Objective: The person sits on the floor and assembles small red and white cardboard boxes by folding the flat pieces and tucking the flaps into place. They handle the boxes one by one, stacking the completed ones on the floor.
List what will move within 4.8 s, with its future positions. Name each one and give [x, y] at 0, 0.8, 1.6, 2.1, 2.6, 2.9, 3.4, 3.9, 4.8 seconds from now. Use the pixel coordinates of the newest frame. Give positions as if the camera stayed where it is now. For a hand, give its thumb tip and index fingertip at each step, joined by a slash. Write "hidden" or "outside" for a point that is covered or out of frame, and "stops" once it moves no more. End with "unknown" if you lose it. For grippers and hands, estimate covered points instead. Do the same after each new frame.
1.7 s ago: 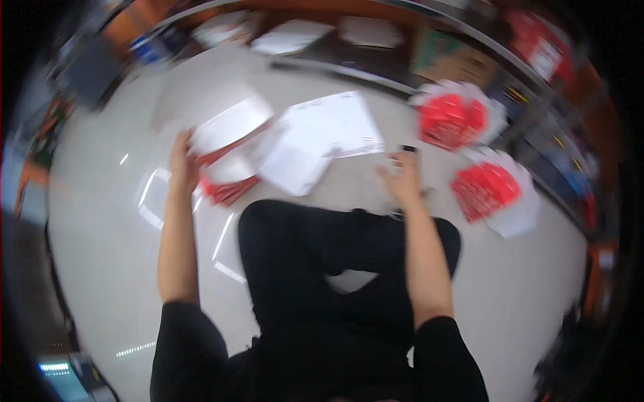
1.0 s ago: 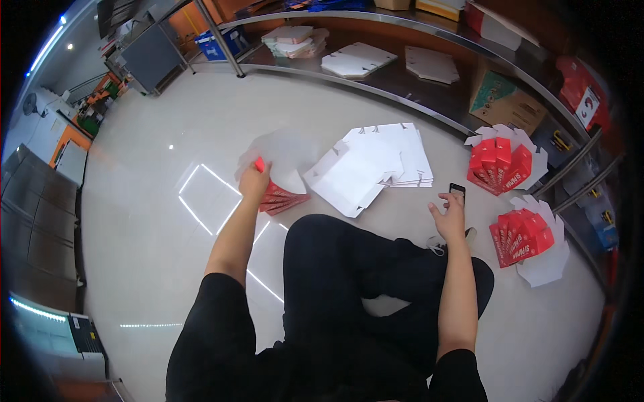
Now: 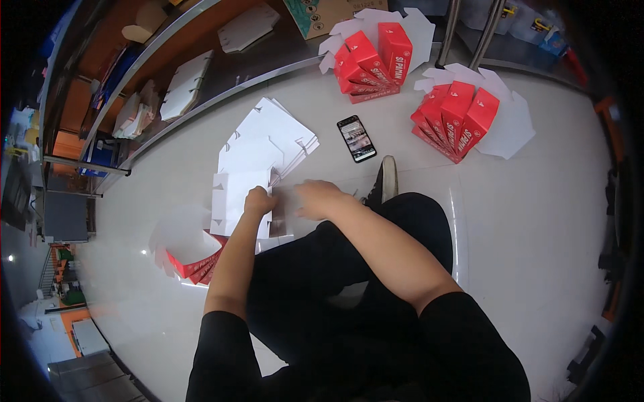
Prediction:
red and white cardboard box: [243, 204] [253, 167] [265, 199] [256, 191] [249, 170] [245, 175] [239, 179] [279, 181] [282, 176]
left hand: [272, 198]/[262, 198] [273, 190]/[271, 180] [275, 197]/[269, 184] [229, 196]/[238, 202] [227, 194]/[234, 188] [218, 189]/[225, 184] [223, 185]/[228, 190] [253, 182]/[253, 179] [265, 194]/[255, 169]
right hand: [298, 216]/[302, 203] [264, 174]/[276, 175] [294, 202]/[303, 197] [305, 188]/[296, 179] [296, 174]/[282, 163] [295, 174]/[282, 164] [291, 167]/[297, 141] [275, 173]/[284, 167] [271, 158]/[271, 155]

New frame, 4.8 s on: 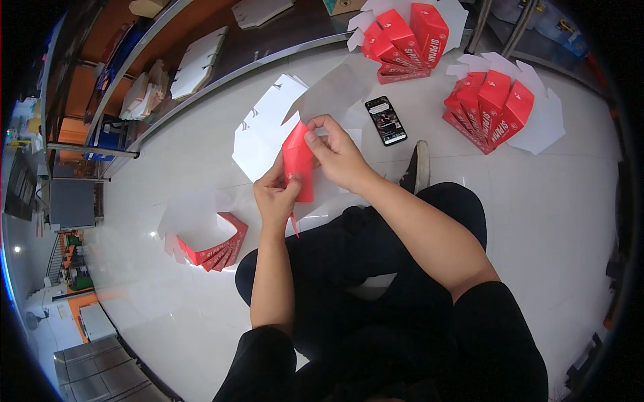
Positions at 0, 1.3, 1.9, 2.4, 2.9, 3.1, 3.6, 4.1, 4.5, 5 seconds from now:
red and white cardboard box: [312, 156] [260, 132] [289, 125] [295, 123] [310, 131] [269, 147] [295, 141] [310, 159] [290, 149] [292, 152]
left hand: [296, 175]/[284, 147] [253, 171]/[230, 155] [284, 166]/[254, 150] [285, 166]/[259, 147] [290, 169]/[264, 145] [249, 173]/[230, 160] [279, 178]/[261, 149] [279, 171]/[261, 149] [283, 167]/[260, 145] [272, 171]/[253, 151]
right hand: [306, 135]/[305, 131] [302, 198]/[294, 174] [306, 158]/[306, 157] [305, 158]/[309, 157] [295, 181]/[294, 168] [320, 172]/[311, 161] [303, 167]/[296, 157] [298, 140]/[298, 135] [289, 148]/[290, 147] [293, 156]/[297, 152]

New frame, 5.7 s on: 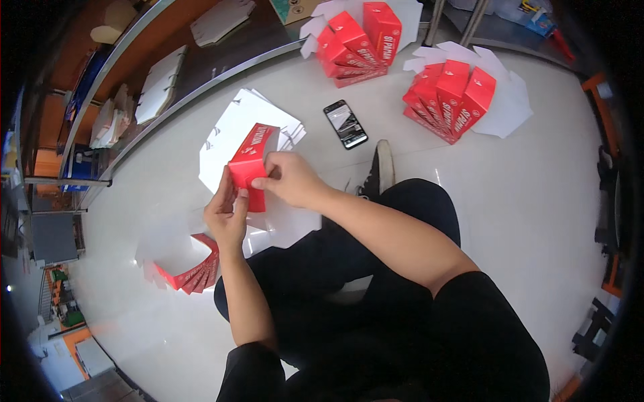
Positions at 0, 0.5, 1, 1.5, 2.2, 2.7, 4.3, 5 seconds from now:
red and white cardboard box: [264, 176] [278, 182] [286, 177] [265, 162] [272, 141] [226, 209] [169, 274] [169, 274]
bunch of red and white box blanks: [240, 129] [240, 129] [240, 129] [240, 129] [240, 129] [240, 129] [263, 135] [248, 133]
left hand: [245, 189]/[223, 168] [256, 190]/[227, 165] [257, 194]/[237, 165] [234, 186]/[207, 170] [272, 187]/[251, 154] [250, 170]/[232, 156] [247, 192]/[238, 178] [239, 187]/[227, 171]
right hand: [254, 182]/[264, 179] [262, 178]/[266, 173] [257, 192]/[266, 174] [265, 197]/[275, 187] [279, 182]/[276, 161] [286, 155]/[283, 153] [292, 116]/[303, 90] [283, 110]/[283, 89]

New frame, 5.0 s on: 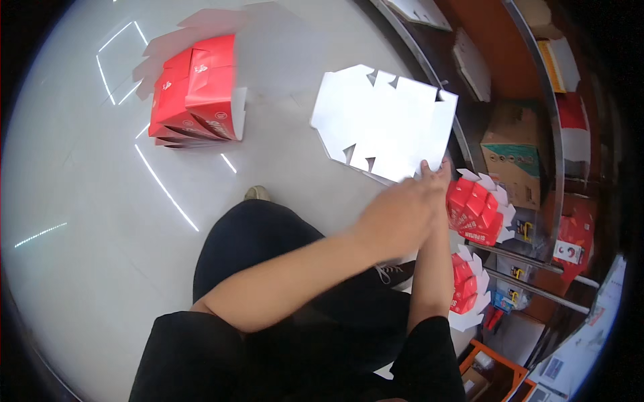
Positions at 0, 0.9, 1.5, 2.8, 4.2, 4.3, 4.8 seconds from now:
bunch of red and white box blanks: [384, 123] [442, 152] [427, 174] [420, 169] [380, 179] [381, 175] [397, 189]
left hand: [430, 223]/[434, 196] [388, 132]/[383, 90] [413, 201]/[419, 156] [398, 179]/[400, 139] [419, 201]/[396, 175] [419, 200]/[404, 178] [410, 169]/[406, 153]
right hand: [419, 163]/[435, 156] [456, 228]/[466, 217] [461, 215]/[463, 208] [483, 220]/[467, 219] [453, 201]/[418, 196] [455, 202]/[421, 197] [477, 221]/[457, 199]

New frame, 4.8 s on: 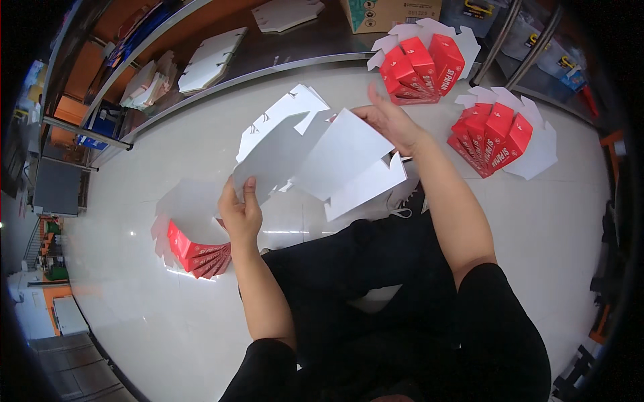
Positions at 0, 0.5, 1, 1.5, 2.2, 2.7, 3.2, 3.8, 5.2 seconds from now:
bunch of red and white box blanks: [317, 163] [301, 151] [281, 145] [279, 148] [281, 151] [283, 142] [293, 134] [276, 121] [310, 119]
left hand: [251, 177]/[247, 171] [224, 176]/[200, 181] [226, 170]/[246, 166] [244, 170]/[259, 169] [228, 174]/[248, 170] [234, 167]/[252, 170] [275, 184]/[268, 168] [272, 175]/[260, 164] [295, 181]/[296, 168]
right hand: [355, 105]/[334, 116] [355, 133]/[352, 121] [349, 140]/[348, 125] [338, 129]/[339, 115] [337, 137]/[332, 135] [337, 130]/[336, 131] [324, 148]/[336, 119] [310, 170]/[322, 136] [364, 194]/[388, 139]

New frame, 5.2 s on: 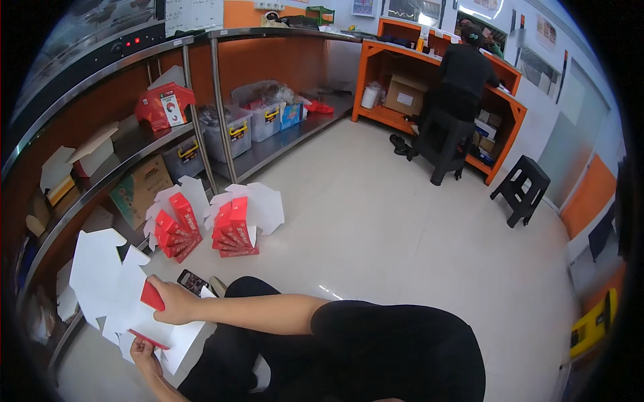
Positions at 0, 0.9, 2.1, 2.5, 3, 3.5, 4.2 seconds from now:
bunch of red and white box blanks: [126, 296] [137, 304] [137, 306] [163, 300] [147, 308] [135, 309] [128, 328]
left hand: [148, 339]/[147, 333] [141, 336]/[142, 333] [142, 336]/[130, 335] [159, 328]/[148, 325] [151, 332]/[139, 332] [143, 333]/[134, 333] [132, 344]/[134, 349]
right hand: [160, 313]/[152, 282] [160, 297]/[152, 276] [156, 278]/[158, 276] [161, 278]/[167, 276] [163, 282]/[162, 279] [163, 290]/[160, 287] [169, 330]/[148, 310]

